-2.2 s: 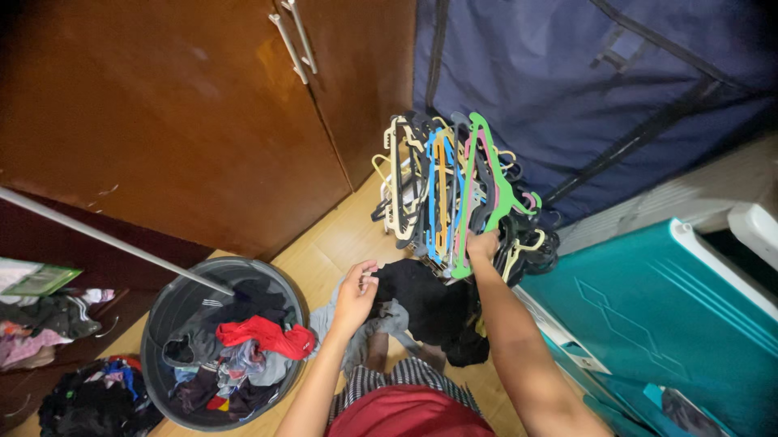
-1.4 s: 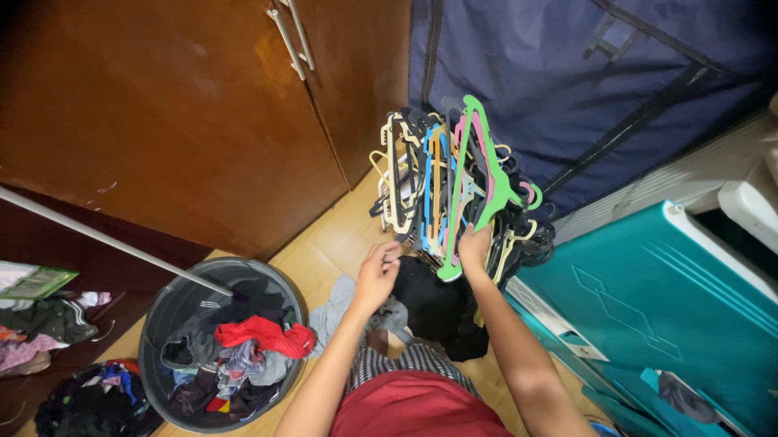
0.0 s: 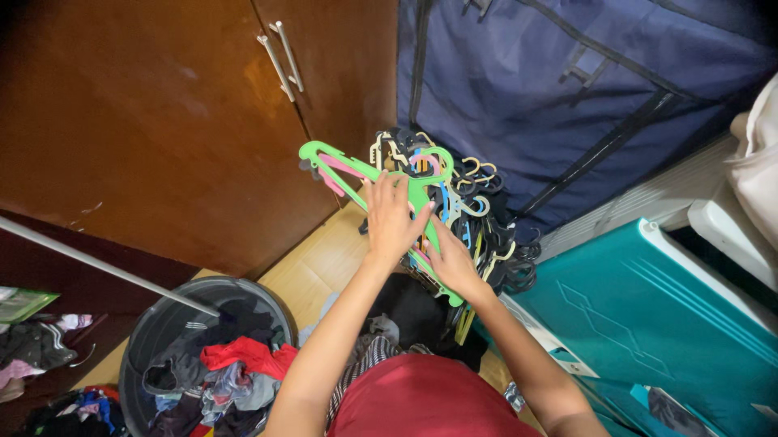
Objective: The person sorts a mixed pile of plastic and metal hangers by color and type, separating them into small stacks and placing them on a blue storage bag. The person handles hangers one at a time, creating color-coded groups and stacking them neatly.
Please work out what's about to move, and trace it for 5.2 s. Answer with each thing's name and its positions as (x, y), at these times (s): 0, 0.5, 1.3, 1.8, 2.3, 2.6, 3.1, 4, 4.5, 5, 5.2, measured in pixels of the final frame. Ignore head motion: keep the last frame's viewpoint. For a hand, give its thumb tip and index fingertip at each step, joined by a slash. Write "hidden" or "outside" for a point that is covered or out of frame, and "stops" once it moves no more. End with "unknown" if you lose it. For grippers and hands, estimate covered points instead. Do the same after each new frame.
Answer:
green plastic hanger: (395, 206) (376, 207) (434, 214) (508, 204) (513, 93) (494, 19) outside (369, 46) (320, 197) (309, 247) (310, 258)
pink plastic hanger: (379, 204) (378, 203) (370, 206) (297, 183) (332, 235) (332, 236) (323, 249) (359, 234) (346, 262) (330, 288) (327, 284)
dark gray plastic hanger: (377, 212) (391, 175) (416, 170) (499, 210) (495, 101) (479, 20) outside (364, 40) (312, 183) (300, 235) (305, 243)
black plastic hanger: hidden hidden hidden hidden hidden outside outside (363, 11) (283, 170) (278, 232) (289, 241)
left hand: (431, 205)/(405, 175) (414, 198)/(404, 172) (355, 164)/(338, 146) (250, 182)/(202, 185) (287, 208)/(248, 195) (289, 209)/(252, 196) (281, 229)/(247, 218) (325, 204)/(302, 162) (314, 219)/(283, 166) (331, 226)/(288, 207) (340, 232)/(312, 214)
right hand: (425, 243)/(432, 208) (438, 253)/(429, 220) (490, 265)/(478, 220) (551, 266)/(555, 225) (537, 154)/(520, 147) (493, 85)/(480, 77) outside (409, 113)/(404, 105) (384, 225)/(376, 203) (372, 265)/(353, 234) (369, 272)/(348, 241)

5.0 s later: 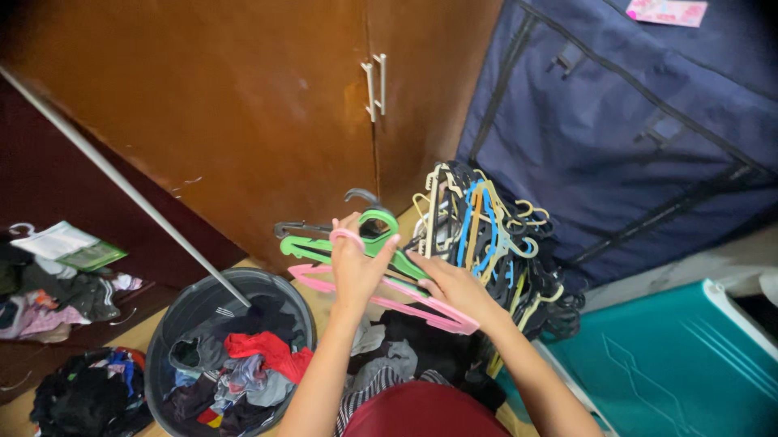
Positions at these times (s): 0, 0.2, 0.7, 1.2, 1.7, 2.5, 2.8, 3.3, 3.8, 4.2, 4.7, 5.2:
green plastic hanger: (371, 255) (371, 265) (413, 275) (394, 290) (389, 281) (438, 301) (467, 299) (431, 284) (386, 258) (441, 278) (387, 277) (358, 271)
pink plastic hanger: (383, 296) (382, 292) (410, 285) (391, 298) (386, 289) (433, 307) (461, 304) (426, 291) (386, 266) (431, 289) (385, 284) (356, 279)
dark gray plastic hanger: (365, 242) (369, 250) (417, 268) (400, 284) (395, 272) (447, 303) (476, 299) (440, 277) (389, 249) (444, 269) (395, 272) hidden
black plastic hanger: (359, 234) (368, 245) (427, 267) (410, 281) (406, 268) (466, 306) (498, 304) (451, 277) (396, 249) (455, 269) (404, 271) hidden
yellow and cream hangers: (517, 322) (517, 322) (517, 322) (517, 322) (528, 325) (595, 314) (514, 308) (543, 294) (539, 350) (462, 323) (389, 294) (359, 288)
left hand: (396, 239)/(361, 214) (403, 246)/(381, 225) (429, 253)/(408, 223) (399, 260)/(372, 228) (383, 258)/(365, 235) (462, 276)/(461, 254) (501, 291)/(505, 261) (443, 265)/(434, 228) (412, 249)/(415, 214) (456, 293)/(436, 275) (396, 262)/(385, 237) (349, 262)/(350, 249)
right hand: (423, 284)/(411, 251) (421, 290)/(408, 256) (484, 304)/(478, 279) (523, 322)/(552, 324) (522, 324)/(531, 326) (595, 343)/(596, 332) (523, 343)/(520, 333) (567, 324)/(565, 309) (555, 346)/(551, 336) (481, 321)/(472, 304) (485, 311)/(485, 303) (481, 273)/(496, 273)

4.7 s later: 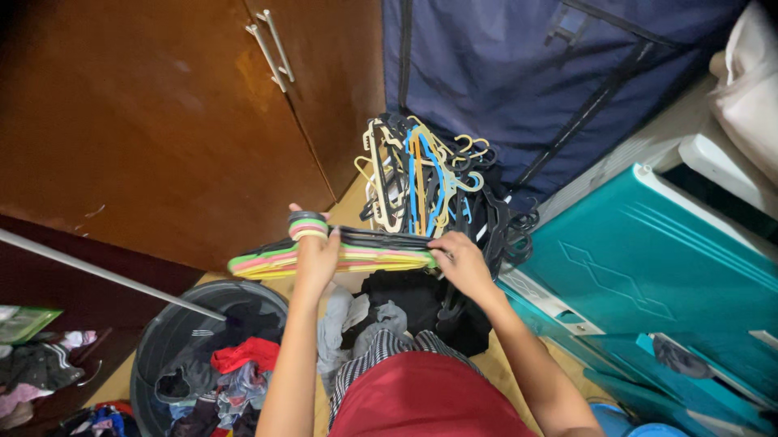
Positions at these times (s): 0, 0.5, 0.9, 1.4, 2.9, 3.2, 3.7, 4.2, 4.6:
green plastic hanger: (331, 251) (299, 254) (267, 265) (274, 258) (359, 233) (360, 236) (358, 242) (345, 242) (353, 241)
pink plastic hanger: (331, 259) (300, 262) (269, 273) (275, 266) (356, 242) (360, 244) (357, 251) (344, 250) (352, 247)
yellow and cream hangers: (334, 267) (301, 268) (269, 275) (276, 269) (360, 248) (370, 250) (369, 255) (358, 252) (366, 248)
blue and orange hangers: (427, 180) (424, 182) (421, 182) (426, 179) (370, 253) (370, 257) (370, 261) (360, 259) (368, 253)
bunch of black plastic hangers: (490, 231) (490, 231) (490, 231) (490, 231) (490, 231) (490, 231) (484, 245) stops
left hand: (336, 233)/(317, 212) (286, 247)/(284, 234) (255, 262)/(246, 248) (262, 257)/(253, 238) (392, 222)/(376, 196) (360, 217)/(350, 195) (341, 226)/(331, 205) (330, 226)/(339, 214) (338, 221)/(348, 210)
right hand: (436, 254)/(434, 247) (432, 219)/(446, 216) (424, 214)/(451, 214) (444, 207)/(454, 205) (417, 258)/(411, 243) (494, 238)/(498, 230) (479, 260)/(506, 265) (512, 239)/(531, 254) (510, 221)/(513, 218)

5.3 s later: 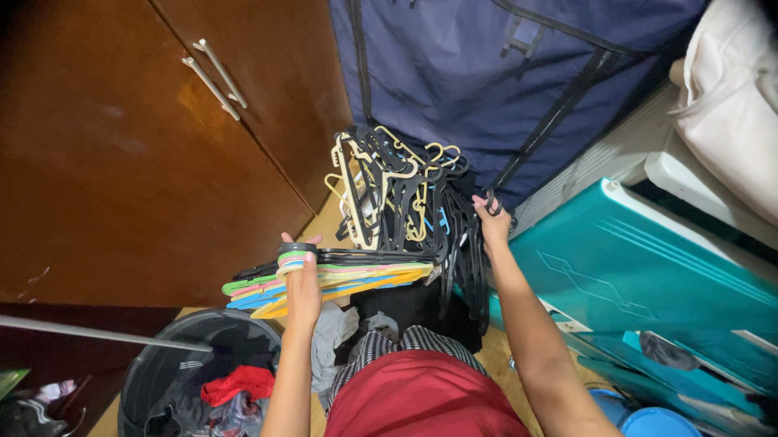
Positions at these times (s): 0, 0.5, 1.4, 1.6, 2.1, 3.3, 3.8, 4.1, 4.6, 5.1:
green plastic hanger: (326, 272) (328, 279) (363, 285) (381, 287) (416, 283) (371, 281) (385, 281) (417, 282) (442, 258) (426, 208)
pink plastic hanger: (326, 278) (328, 286) (362, 291) (378, 293) (411, 289) (368, 288) (383, 289) (413, 290) (441, 266) (424, 216)
yellow and cream hangers: (331, 284) (334, 290) (368, 299) (382, 304) (414, 303) (376, 300) (389, 303) (418, 304) (449, 280) (431, 230)
blue and orange hangers: (328, 293) (330, 299) (365, 304) (377, 308) (404, 302) (367, 301) (384, 304) (415, 307) (443, 283) (426, 233)
bunch of black plastic hangers: (469, 252) (459, 255) (497, 251) (500, 260) (451, 287) (387, 258) (396, 260) (421, 255) (450, 233) (432, 184)
left hand: (307, 254)/(319, 241) (305, 263)/(318, 249) (375, 268)/(347, 229) (410, 282)/(402, 236) (451, 303)/(447, 254) (375, 287)/(364, 228) (394, 303)/(389, 224) (420, 302)/(418, 218) (474, 282)/(455, 206) (450, 217)/(440, 157)
right hand: (476, 203)/(482, 192) (458, 225)/(474, 213) (517, 221)/(523, 210) (518, 233)/(517, 211) (456, 268)/(443, 257) (474, 250)/(480, 231) (436, 297)/(437, 246) (450, 296)/(449, 244) (481, 272)/(474, 221) (467, 227)/(463, 190)

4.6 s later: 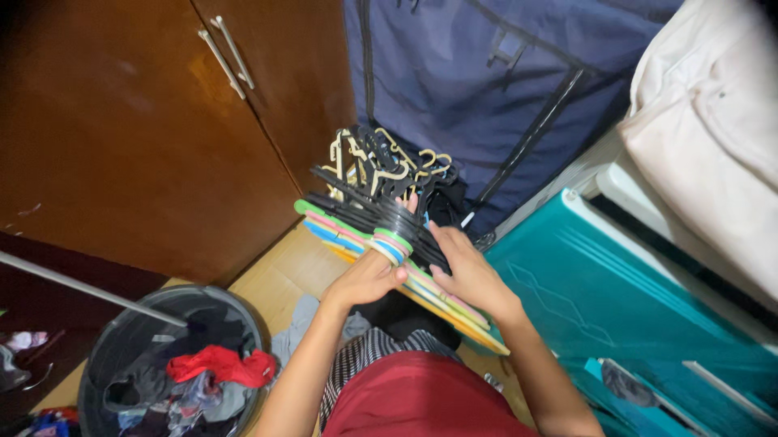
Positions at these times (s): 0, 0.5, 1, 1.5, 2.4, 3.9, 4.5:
green plastic hanger: (391, 251) (384, 203) (372, 129) (347, 41) (356, 24) (390, 62) (380, 73)
pink plastic hanger: (389, 259) (381, 211) (368, 135) (341, 45) (352, 28) (385, 66) (376, 77)
yellow and cream hangers: (395, 273) (386, 225) (368, 147) (333, 48) (346, 35) (381, 73) (371, 84)
blue and orange hangers: (389, 276) (381, 227) (361, 146) (329, 45) (344, 31) (378, 69) (367, 79)
bunch of black plastic hangers: (399, 227) (390, 184) (379, 111) (391, 50) outside (579, 22) (596, 20)
left hand: (410, 274)/(409, 203) (397, 210)/(400, 155) (389, 137)/(403, 88) (384, 99)/(387, 45) (364, 33)/outside (396, 73)/(392, 7) (388, 81)/(381, 16)
right hand: (431, 271)/(429, 221) (425, 228)/(425, 193) (414, 165)/(420, 133) (430, 103)/(434, 73) outside (612, 34)/(592, 41) (638, 24)/(620, 40)

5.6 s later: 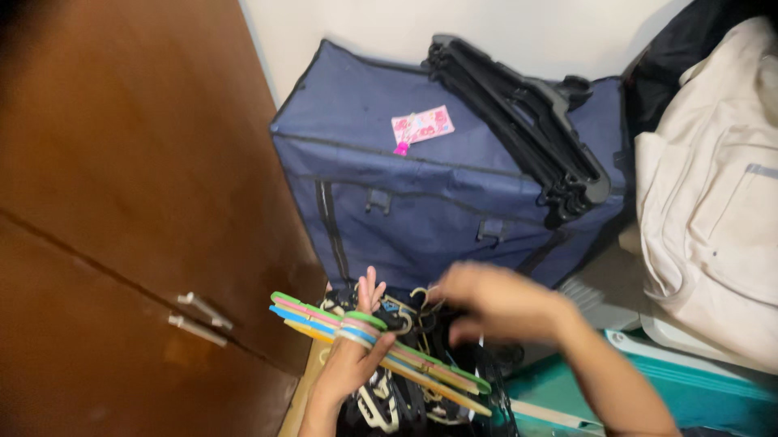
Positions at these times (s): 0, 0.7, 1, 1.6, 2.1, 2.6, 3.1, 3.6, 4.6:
green plastic hanger: (374, 335) (373, 432) outside outside outside outside outside outside outside
pink plastic hanger: (372, 342) outside outside outside outside outside outside outside outside
yellow and cream hangers: (371, 356) outside outside outside outside outside outside outside outside
blue and orange hangers: (365, 352) outside outside outside outside outside outside outside outside
thin metal hanger: hidden hidden hidden hidden (367, 352) (371, 348) (369, 342) outside outside
left hand: (390, 336)/(359, 276) (395, 426)/(377, 391) outside outside outside outside outside outside outside
right hand: (458, 338)/(436, 294) outside/(433, 423) outside (401, 411)/(401, 405) (376, 381)/(394, 362) (382, 375)/(393, 365) (403, 366)/(405, 360) outside (478, 377)/(488, 376)

